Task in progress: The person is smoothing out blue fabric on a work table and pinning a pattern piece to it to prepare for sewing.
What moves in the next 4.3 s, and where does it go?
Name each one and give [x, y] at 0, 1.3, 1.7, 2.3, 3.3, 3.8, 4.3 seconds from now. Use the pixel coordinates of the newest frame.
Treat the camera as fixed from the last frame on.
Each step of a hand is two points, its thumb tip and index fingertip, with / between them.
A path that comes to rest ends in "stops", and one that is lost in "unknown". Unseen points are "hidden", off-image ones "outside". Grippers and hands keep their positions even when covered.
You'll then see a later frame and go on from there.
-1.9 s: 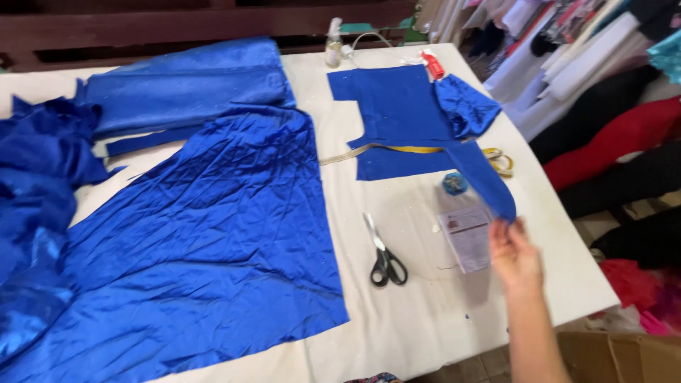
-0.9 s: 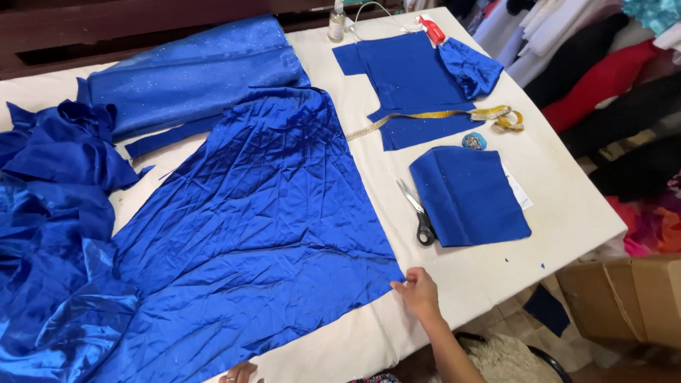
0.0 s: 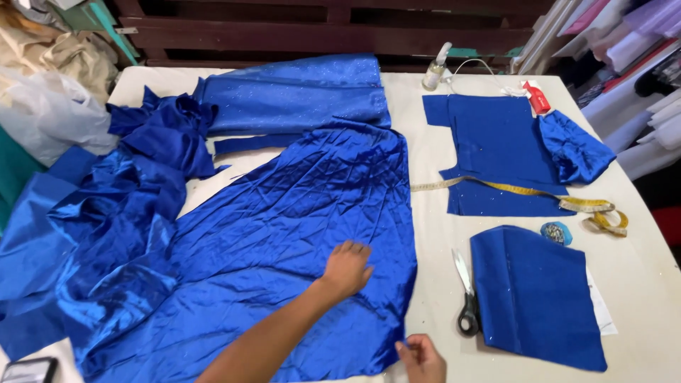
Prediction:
large wrinkled blue satin fabric: [303, 261] [286, 262] [234, 277] [238, 271] [295, 286] [357, 292] [354, 277]
left hand: [372, 269]/[368, 253] [275, 165]/[283, 152] [195, 186]/[204, 170] [246, 175]/[250, 174] [351, 201]/[354, 202] [410, 205]/[414, 207] [354, 179]/[344, 165]
right hand: [399, 345]/[406, 346] [262, 375]/[269, 378] outside [273, 375]/[274, 365] [362, 376]/outside unknown

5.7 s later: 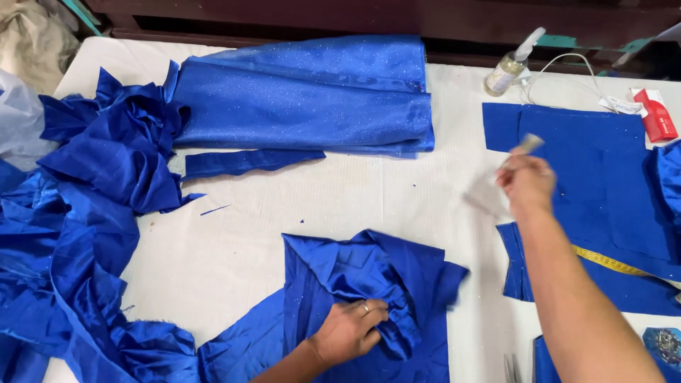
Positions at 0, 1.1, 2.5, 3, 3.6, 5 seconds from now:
large wrinkled blue satin fabric: [346, 346] [356, 309] outside outside outside [341, 354]
left hand: [377, 324]/[387, 315] [387, 325]/[385, 307] outside [127, 368]/[144, 347] outside outside
right hand: [512, 157]/[514, 159] [439, 230]/[451, 232] outside outside outside outside

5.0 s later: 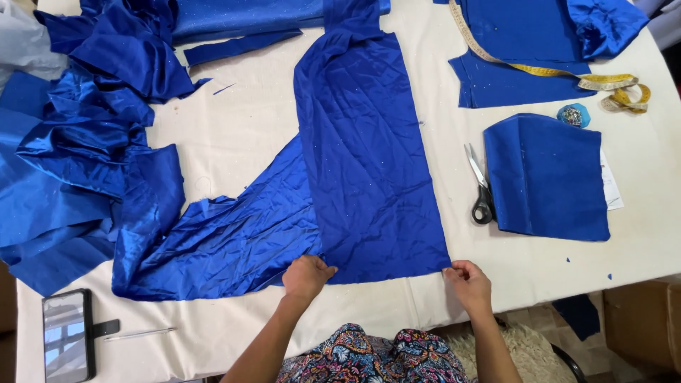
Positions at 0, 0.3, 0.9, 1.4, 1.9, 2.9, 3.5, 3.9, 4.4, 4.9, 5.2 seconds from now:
large wrinkled blue satin fabric: [356, 176] [355, 177] [335, 179] [336, 177] [337, 180] [350, 187] [356, 190] [356, 186] [355, 189] [351, 192] [352, 184]
left hand: [334, 270]/[326, 276] [321, 263]/[317, 264] [277, 277]/[275, 276] [274, 288]/[281, 279] [279, 287]/[281, 283] [179, 300]/[192, 289] [286, 174]/[277, 174] [294, 137]/[290, 139] [303, 132]/[301, 134] [275, 155]/[267, 152] [304, 271]/[299, 269]
right hand: [447, 270]/[450, 268] [443, 270]/[448, 267] [427, 274]/[429, 272] [421, 263]/[427, 266] [425, 266]/[431, 269] [449, 270]/[455, 277] [450, 271]/[458, 279] [450, 271]/[458, 278] [450, 272]/[457, 278] [452, 272]/[459, 276] [450, 265]/[457, 278]

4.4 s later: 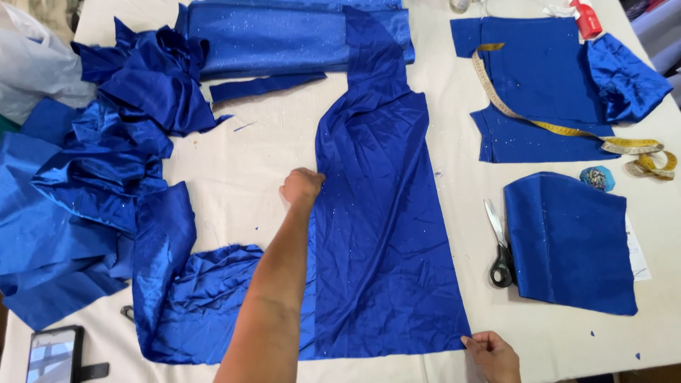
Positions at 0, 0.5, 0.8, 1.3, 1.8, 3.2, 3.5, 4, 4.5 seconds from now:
large wrinkled blue satin fabric: [367, 234] [361, 234] [362, 230] [358, 236] [354, 236] [357, 209] [358, 201] [357, 191] [354, 217]
left hand: [319, 176]/[317, 176] [290, 199]/[282, 194] [309, 325]/[303, 322] [304, 346]/[300, 349] [295, 349]/[289, 357] [314, 134]/[310, 132] [304, 124]/[303, 122] [363, 188]/[357, 163] [327, 292]/[302, 254]
right hand: [464, 337]/[471, 344] [466, 337]/[473, 342] [465, 331]/[472, 347] [460, 334]/[468, 343] [452, 341]/[459, 350] [403, 106]/[408, 92] [422, 98]/[424, 87] [389, 147]/[392, 135] [380, 211]/[392, 184]

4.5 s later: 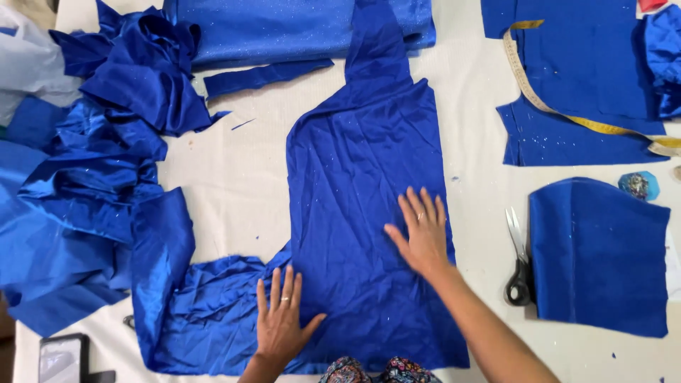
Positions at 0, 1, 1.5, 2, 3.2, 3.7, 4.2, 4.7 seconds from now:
large wrinkled blue satin fabric: [356, 234] [350, 254] [354, 245] [358, 248] [375, 235] [375, 225] stops
left hand: [326, 314]/[300, 273] [302, 371]/[298, 373] [301, 379]/[299, 379] outside/[303, 378] [376, 297]/[370, 269] [417, 280]/[421, 244] stops
right hand: [385, 230]/[400, 199] [369, 381]/[365, 370] [370, 382]/[363, 367] outside/[370, 376] [432, 255]/[432, 241] [451, 207]/[442, 223] [452, 207]/[453, 216] [449, 205]/[440, 221]

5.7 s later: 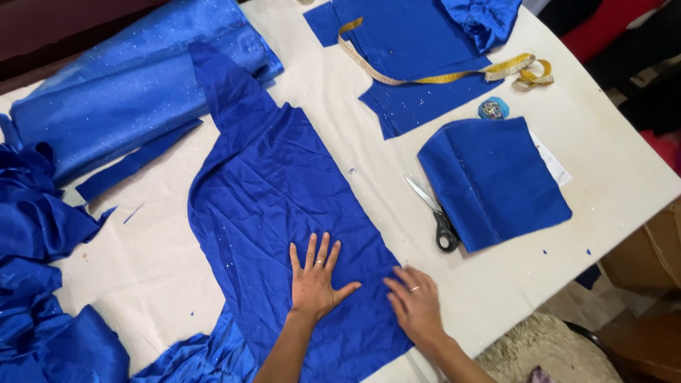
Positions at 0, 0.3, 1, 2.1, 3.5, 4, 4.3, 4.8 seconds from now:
large wrinkled blue satin fabric: [287, 245] [290, 244] [288, 258] [292, 273] [284, 248] stops
left hand: [360, 282]/[338, 239] [360, 281]/[338, 240] [237, 259]/[204, 246] outside [382, 336]/[374, 335] [439, 184]/[411, 182] [442, 184]/[421, 189] [439, 189]/[429, 194]
right hand: [396, 288]/[390, 276] [431, 316]/[443, 329] [338, 287]/[351, 248] outside unknown

